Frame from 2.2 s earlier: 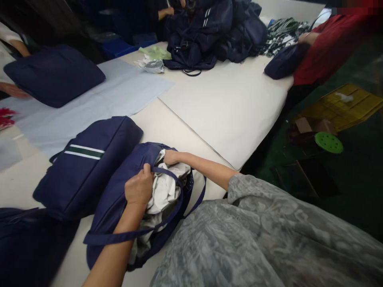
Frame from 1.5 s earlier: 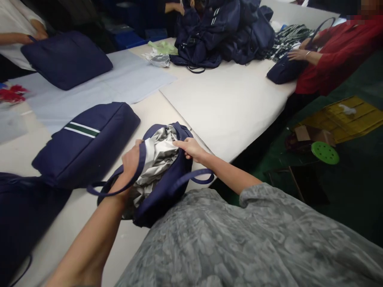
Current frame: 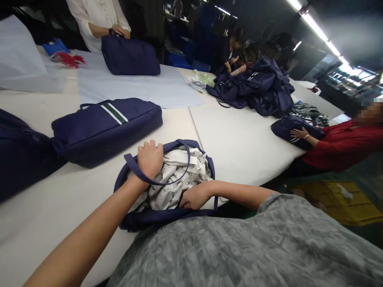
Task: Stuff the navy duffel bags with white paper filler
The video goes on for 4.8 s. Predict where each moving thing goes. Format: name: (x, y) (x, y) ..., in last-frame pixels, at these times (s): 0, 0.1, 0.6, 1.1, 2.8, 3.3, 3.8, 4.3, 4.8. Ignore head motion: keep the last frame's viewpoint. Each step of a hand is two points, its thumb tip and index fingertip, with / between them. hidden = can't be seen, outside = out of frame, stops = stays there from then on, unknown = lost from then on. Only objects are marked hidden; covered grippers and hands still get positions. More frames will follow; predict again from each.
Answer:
navy duffel bag: (165, 187) (163, 187) (160, 191) (166, 185) (179, 170) (181, 158) (164, 155) (161, 166) (156, 183)
crumpled white paper filler: (175, 177) (173, 175) (187, 190) (189, 184) hidden hidden (156, 153) (157, 159) (157, 159)
left hand: (161, 151)/(160, 151) (156, 151)/(157, 153) (172, 170)/(175, 172) (182, 173)/(180, 164) unknown
right hand: (189, 210)/(189, 214) (189, 195)/(193, 194) (175, 180)/(173, 178) (196, 175)/(200, 173) (194, 160)/(198, 158) (193, 153)/(193, 146) (188, 153)/(196, 141) (175, 184)/(168, 173) (153, 209)/(153, 207)

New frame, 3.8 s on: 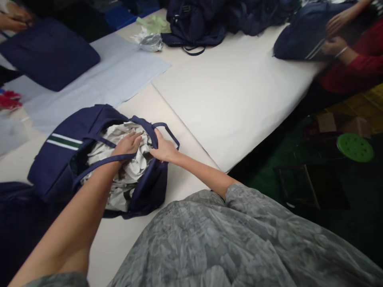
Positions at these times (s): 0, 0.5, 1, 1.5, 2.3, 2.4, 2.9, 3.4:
navy duffel bag: (123, 166) (115, 185) (120, 202) (126, 220) (101, 252) (101, 252) (90, 260) (68, 286)
crumpled white paper filler: (123, 163) (119, 173) (119, 173) (146, 197) (134, 199) (140, 196) (134, 199) (126, 206)
left hand: (140, 137)/(140, 135) (112, 226)/(111, 213) (87, 230)/(102, 222) unknown
right hand: (148, 151)/(155, 130) (140, 194)/(129, 187) (129, 225)/(129, 222) (108, 240)/(84, 234) (109, 247)/(88, 237) (114, 239)/(94, 231) (81, 244)/(88, 242) (67, 263)/(76, 255)

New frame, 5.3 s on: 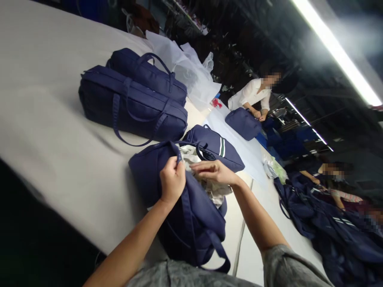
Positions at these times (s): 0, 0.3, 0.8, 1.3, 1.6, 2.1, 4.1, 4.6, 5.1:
navy duffel bag: (180, 203) (179, 191) (195, 205) (200, 220) (213, 225) (203, 225) hidden (241, 248) (233, 242)
crumpled white paper filler: (203, 175) (179, 242) (179, 242) (179, 242) (205, 226) (200, 223) (206, 226) (223, 239) (207, 219)
left hand: (182, 163)/(184, 162) (175, 175)/(173, 172) (184, 180)/(182, 177) unknown
right hand: (203, 166)/(198, 158) (204, 159)/(209, 149) (194, 194)/(188, 185) (194, 217)/(196, 198) (226, 211)/(221, 207) (192, 190)/(189, 191) (223, 240)/(223, 223) (251, 258)/(246, 259) (244, 251)/(250, 235)

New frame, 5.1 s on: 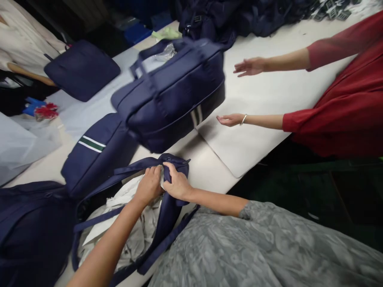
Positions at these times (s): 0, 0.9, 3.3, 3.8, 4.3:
navy duffel bag: (132, 219) (136, 213) outside outside outside
crumpled white paper filler: (126, 223) (137, 213) hidden (134, 248) (140, 258)
left hand: (159, 183)/(161, 172) (175, 176)/(172, 179) outside outside outside
right hand: (166, 183)/(164, 164) (174, 194)/(163, 180) unknown

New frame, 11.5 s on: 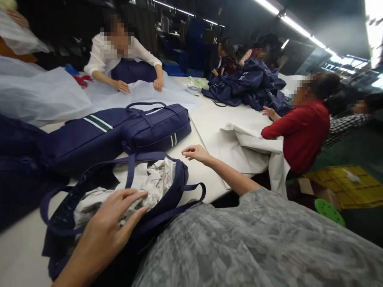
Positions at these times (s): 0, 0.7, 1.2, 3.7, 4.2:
navy duffel bag: (117, 215) (119, 218) (123, 223) (166, 172) (135, 191)
crumpled white paper filler: (129, 195) (123, 210) (126, 218) hidden (130, 196)
right hand: (182, 156)/(181, 156) (182, 169)/(178, 166) (183, 170)/(182, 168) (171, 172)/(165, 168) (158, 169)/(158, 170)

